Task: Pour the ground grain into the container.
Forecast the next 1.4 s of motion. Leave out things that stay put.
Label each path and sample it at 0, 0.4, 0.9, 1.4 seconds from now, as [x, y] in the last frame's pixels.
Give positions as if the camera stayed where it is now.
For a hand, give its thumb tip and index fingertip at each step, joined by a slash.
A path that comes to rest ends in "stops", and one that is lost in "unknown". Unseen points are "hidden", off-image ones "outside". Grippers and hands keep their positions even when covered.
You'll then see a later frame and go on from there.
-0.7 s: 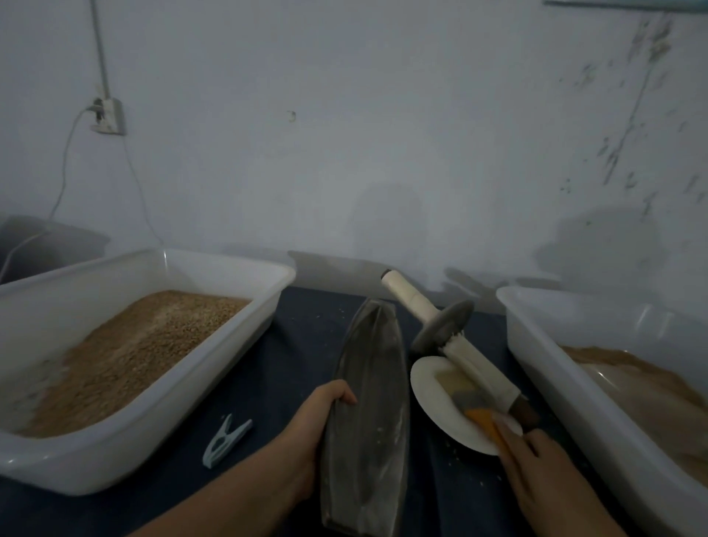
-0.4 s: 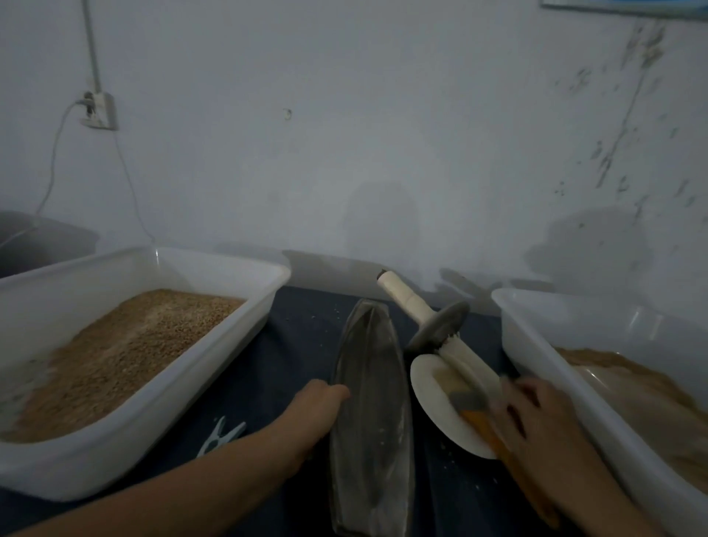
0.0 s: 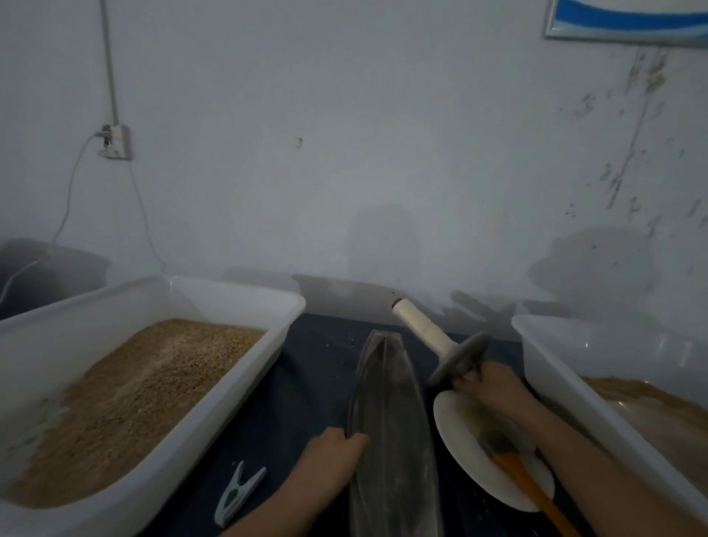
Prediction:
metal grinding wheel with white handles: [459, 359] [461, 310] [391, 397] [386, 397]
left hand: [368, 428]/[373, 447] [324, 369]/[323, 345] [295, 371]/[290, 350] [297, 371]/[292, 361]
right hand: [448, 374]/[460, 372] [453, 333]/[457, 323] [393, 422]/[384, 385] [387, 417]/[385, 372]

